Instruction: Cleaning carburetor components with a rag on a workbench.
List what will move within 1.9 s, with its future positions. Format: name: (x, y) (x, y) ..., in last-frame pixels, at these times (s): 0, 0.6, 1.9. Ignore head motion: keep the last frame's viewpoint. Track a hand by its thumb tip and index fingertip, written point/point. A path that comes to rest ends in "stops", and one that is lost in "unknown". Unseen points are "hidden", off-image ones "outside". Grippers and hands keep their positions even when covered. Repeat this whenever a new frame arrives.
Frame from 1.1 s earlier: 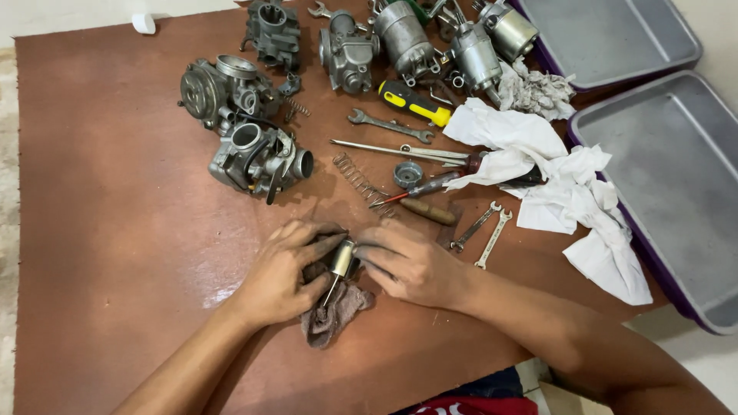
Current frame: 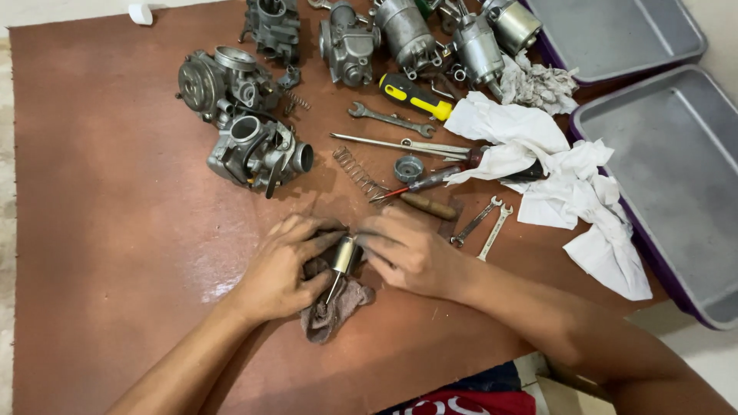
right hand: (359, 248)/(358, 239) (360, 245)/(358, 240) (354, 264)/(350, 258)

